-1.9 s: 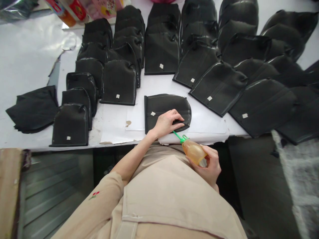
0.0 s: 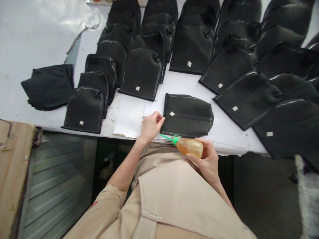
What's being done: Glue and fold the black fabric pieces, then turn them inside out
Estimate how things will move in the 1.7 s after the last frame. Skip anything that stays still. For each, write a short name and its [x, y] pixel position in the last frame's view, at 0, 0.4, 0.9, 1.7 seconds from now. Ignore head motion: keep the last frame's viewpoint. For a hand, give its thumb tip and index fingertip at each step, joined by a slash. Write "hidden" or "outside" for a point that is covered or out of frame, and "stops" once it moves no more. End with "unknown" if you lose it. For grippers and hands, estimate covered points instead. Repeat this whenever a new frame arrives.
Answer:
glue bottle with green nozzle: [190, 147] [274, 153] [281, 144] [251, 146]
black fabric piece with sticker: [187, 116] [189, 117] [196, 120] [199, 125]
left hand: [164, 119]/[162, 121] [167, 118]/[162, 120] [174, 122]/[168, 120] [182, 124]/[182, 117]
right hand: [186, 153]/[196, 141] [303, 159]/[255, 139] [306, 151]/[267, 136] [269, 152]/[254, 141]

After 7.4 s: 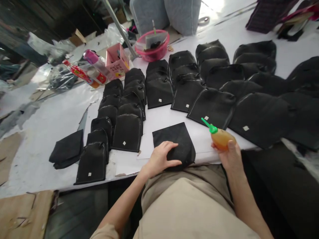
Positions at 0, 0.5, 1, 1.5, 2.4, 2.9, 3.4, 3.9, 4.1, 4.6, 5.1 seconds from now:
glue bottle with green nozzle: [222, 139] [223, 139] [222, 139] [222, 140] [223, 139] [223, 139] [223, 139] [222, 139] [222, 139] [210, 131] [200, 123]
black fabric piece with sticker: [174, 144] [174, 144] [175, 144] [172, 140] [173, 139] [172, 137] [175, 145] [173, 139] [172, 139] [171, 139] [169, 138]
left hand: [181, 162]/[179, 146] [182, 168]/[180, 159] [176, 164]/[181, 160] [157, 111]/[158, 109] [175, 141]/[174, 134] [171, 130]/[171, 130] [155, 133]/[159, 132] [173, 121]/[172, 120] [174, 124]/[174, 122] [183, 138]/[179, 123] [183, 139]/[179, 123]
right hand: [230, 141]/[223, 136] [230, 141]/[224, 136] [228, 140]/[224, 136] [229, 141]/[223, 136] [231, 141]/[223, 135] [231, 140]/[223, 135] [232, 140]/[224, 135] [231, 140]/[223, 135] [230, 140]/[223, 135] [204, 135]/[217, 126] [194, 128]/[205, 116]

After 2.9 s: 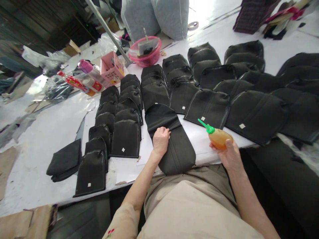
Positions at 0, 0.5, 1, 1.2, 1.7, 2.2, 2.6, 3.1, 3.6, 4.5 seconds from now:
glue bottle with green nozzle: [220, 139] [221, 139] [220, 139] [219, 138] [207, 131] [197, 124] [194, 125] [193, 124] [194, 125] [200, 137]
black fabric piece with sticker: [170, 139] [173, 149] [172, 142] [171, 142] [169, 142] stops
left hand: [169, 133]/[169, 133] [153, 137]/[156, 136] [170, 123]/[169, 123] [171, 127]/[171, 124] [182, 140]/[176, 125] stops
right hand: [228, 139]/[220, 134] [229, 139]/[221, 134] [228, 139]/[220, 135] [227, 139]/[220, 135] [202, 136]/[214, 126] [191, 130]/[201, 117] [189, 131]/[194, 118] [189, 129]/[194, 117] [189, 130]/[194, 117] [195, 142]/[201, 129]

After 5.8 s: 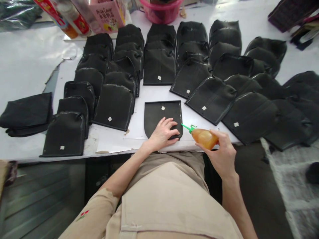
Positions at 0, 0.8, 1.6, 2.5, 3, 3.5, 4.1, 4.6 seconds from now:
glue bottle with green nozzle: [204, 138] [205, 148] [205, 148] [202, 155] [202, 154] [211, 156] [212, 155] [206, 153]
left hand: [177, 138]/[178, 135] [177, 137]/[178, 135] [177, 138]/[179, 137] [176, 138]/[176, 136] [174, 138]/[176, 136] [176, 137]/[176, 136] [182, 130]/[181, 128] [181, 129]/[181, 128]
right hand: [198, 142]/[209, 131] [198, 152]/[210, 141] [198, 152]/[211, 142] [196, 160]/[208, 149] [196, 160]/[208, 148] [208, 160]/[216, 149] [207, 159]/[222, 151] [198, 157]/[214, 150]

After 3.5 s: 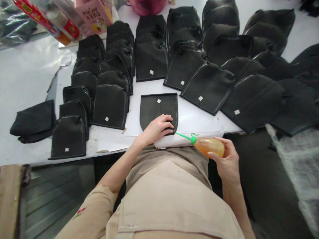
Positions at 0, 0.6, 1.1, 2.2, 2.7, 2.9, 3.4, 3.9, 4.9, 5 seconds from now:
glue bottle with green nozzle: [209, 147] [211, 146] [204, 144] [203, 146] [200, 150] [200, 150] [195, 152] [194, 152] [185, 156] [184, 156]
left hand: [172, 131]/[173, 130] [178, 123]/[177, 122] [178, 123]/[177, 121] [178, 122]/[177, 121] [177, 126]/[178, 121] [171, 134]/[174, 123] [169, 130]/[173, 122] [167, 135]/[169, 124] [165, 131]/[169, 123] [165, 131]/[169, 123]
right hand: [206, 152]/[215, 140] [205, 150]/[222, 141] [196, 149]/[212, 141] [196, 151]/[212, 142] [195, 154]/[209, 145] [194, 155]/[208, 145] [190, 157]/[204, 147] [188, 158]/[201, 147] [180, 163]/[192, 151] [179, 163]/[191, 150]

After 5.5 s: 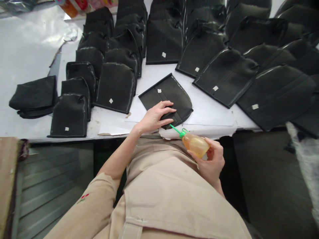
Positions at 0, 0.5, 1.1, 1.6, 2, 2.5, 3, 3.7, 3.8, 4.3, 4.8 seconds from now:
glue bottle with green nozzle: [195, 145] [194, 147] [233, 141] [223, 147] [214, 145] [213, 146] [213, 145] [198, 146] [198, 146] [196, 146] [189, 144]
black fabric piece with sticker: [166, 101] [166, 101] [166, 101] [171, 106] stops
left hand: [172, 121]/[177, 113] [171, 120]/[176, 112] [170, 121]/[172, 117] [186, 116]/[183, 113] [186, 116]/[183, 112] [186, 116]/[183, 112] [186, 115]/[183, 111] [187, 115]/[183, 111] [187, 115]/[183, 111] [186, 115]/[182, 110] [163, 103]/[164, 105]
right hand: [188, 151]/[204, 140] [189, 154]/[204, 141] [244, 145]/[233, 134] [215, 150]/[235, 143] [205, 149]/[226, 142] [204, 149]/[224, 143] [202, 148]/[224, 142] [190, 151]/[208, 142] [189, 150]/[207, 141] [187, 151]/[206, 141] [182, 149]/[197, 138]

